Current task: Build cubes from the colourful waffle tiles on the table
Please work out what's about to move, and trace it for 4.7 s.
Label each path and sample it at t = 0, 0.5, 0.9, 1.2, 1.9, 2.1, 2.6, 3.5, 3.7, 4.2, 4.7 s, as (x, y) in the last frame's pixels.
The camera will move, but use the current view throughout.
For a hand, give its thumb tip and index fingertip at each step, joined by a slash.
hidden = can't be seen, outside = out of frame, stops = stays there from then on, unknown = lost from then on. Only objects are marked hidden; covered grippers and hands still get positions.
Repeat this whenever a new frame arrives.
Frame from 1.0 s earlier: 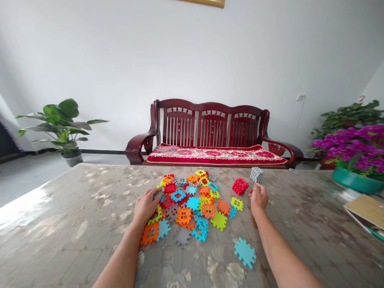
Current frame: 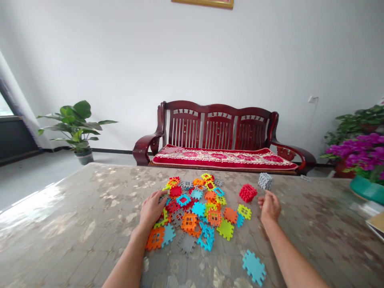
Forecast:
blue open-frame waffle tile: (183, 200) (183, 200) (183, 200) (183, 200) (183, 200) (183, 200) (187, 193) (198, 196) stops
red waffle tile: hidden hidden hidden hidden (193, 193) (193, 193) (189, 202) (227, 204) (226, 206) (225, 206) (250, 183)
right hand: (266, 194)/(264, 190) (262, 195)/(260, 190) (205, 197)/(196, 191) (201, 198)/(193, 194) (205, 196)/(198, 198) (197, 199)/(191, 194) (193, 198)/(185, 196) (233, 209)/(222, 197) (233, 212)/(222, 197) (229, 213)/(223, 199) (249, 184)/(252, 181)

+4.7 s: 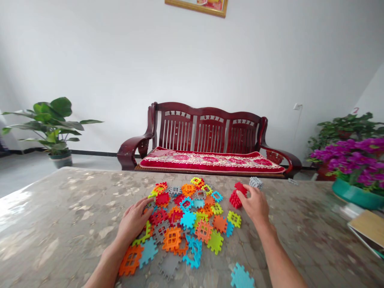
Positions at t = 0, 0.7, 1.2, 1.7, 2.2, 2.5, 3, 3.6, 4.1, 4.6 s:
red waffle tile: (176, 215) (176, 215) (176, 215) (175, 214) (186, 196) (207, 200) (208, 200) (242, 190) (240, 194) (240, 194)
right hand: (239, 190)/(242, 186) (232, 191)/(231, 187) (186, 209)/(180, 207) (178, 211)/(176, 212) (188, 195)/(182, 191) (212, 200)/(205, 198) (209, 206)/(206, 194) (240, 193)/(245, 184) (220, 195)/(217, 189) (176, 215)/(170, 212)

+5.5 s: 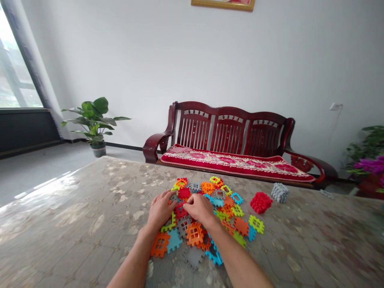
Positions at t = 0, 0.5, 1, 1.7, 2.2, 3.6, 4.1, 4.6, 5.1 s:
blue open-frame waffle tile: (206, 201) (206, 201) (205, 200) hidden hidden (216, 195) stops
red waffle tile: (182, 210) (219, 208) hidden hidden hidden (222, 209) (222, 209) (223, 208) (259, 190)
red solid waffle tile: (199, 195) (199, 195) (199, 195) (200, 195) (200, 195) (218, 193) (222, 205) (222, 204) (259, 188)
right hand: (187, 205)/(187, 206) (220, 196)/(218, 199) (207, 198)/(204, 194) (201, 196)/(203, 195) (197, 200)/(201, 193) (225, 195)/(221, 191) (230, 208)/(225, 201) (222, 209)/(222, 202) (257, 192)/(259, 186)

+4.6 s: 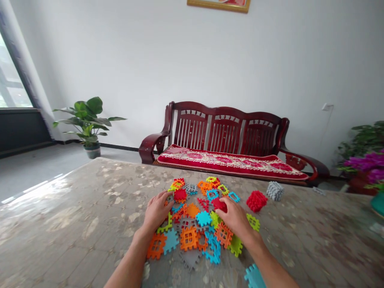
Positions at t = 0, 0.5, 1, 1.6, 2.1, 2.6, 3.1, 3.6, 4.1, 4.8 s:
red waffle tile: (220, 207) (255, 189) (260, 193) (260, 195) (258, 196) hidden hidden hidden hidden hidden
red solid waffle tile: (219, 204) (254, 187) (259, 191) (260, 193) stops
right hand: (219, 209)/(219, 202) (253, 191)/(255, 185) (259, 193)/(261, 188) (259, 196)/(264, 187) (255, 201)/(262, 187) (252, 204)/(267, 189) (251, 195)/(267, 185) (256, 195)/(267, 187) stops

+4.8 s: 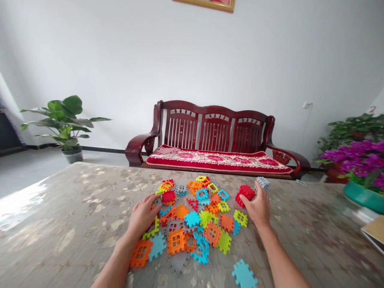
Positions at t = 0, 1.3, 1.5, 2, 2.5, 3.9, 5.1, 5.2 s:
blue open-frame waffle tile: (202, 194) (202, 194) (202, 194) (202, 194) (199, 196) (186, 212) stops
red waffle tile: hidden hidden hidden hidden hidden (200, 184) (215, 203) (215, 203)
lime open-frame waffle tile: (202, 178) (202, 178) (202, 178) (202, 178) (201, 179) (185, 199) stops
right hand: (243, 193)/(256, 181) (169, 223)/(172, 214) (168, 225)/(172, 213) (166, 228)/(169, 213) (203, 187)/(198, 184) (205, 192)/(200, 185) (232, 209)/(228, 203) (234, 210)/(230, 206)

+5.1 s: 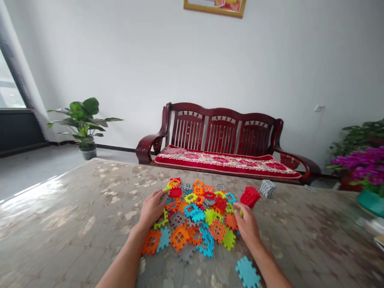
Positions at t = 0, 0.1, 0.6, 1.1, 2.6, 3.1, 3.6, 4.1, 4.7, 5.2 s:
light blue solid waffle tile: (248, 272) (248, 272) (248, 272) (248, 272) (248, 272) (251, 273) (233, 231) stops
red waffle tile: (220, 204) (220, 204) (220, 204) (220, 204) (220, 204) (220, 204) (220, 204) (220, 204) (222, 196) (255, 187)
left hand: (164, 199)/(168, 192) (164, 198)/(168, 192) (163, 192)/(166, 191) (155, 190)/(161, 187) (225, 255)/(230, 228) outside/(252, 252) (225, 227)/(227, 214) (149, 197)/(146, 193) (156, 198)/(154, 194) (159, 198)/(157, 195)
right hand: (236, 209)/(233, 203) (239, 211)/(235, 206) (234, 211)/(229, 207) (233, 211)/(227, 209) (240, 207)/(235, 204) (242, 205)/(236, 202) (238, 205)/(234, 202) (224, 204)/(225, 194) (223, 199)/(224, 191) (255, 188)/(257, 185)

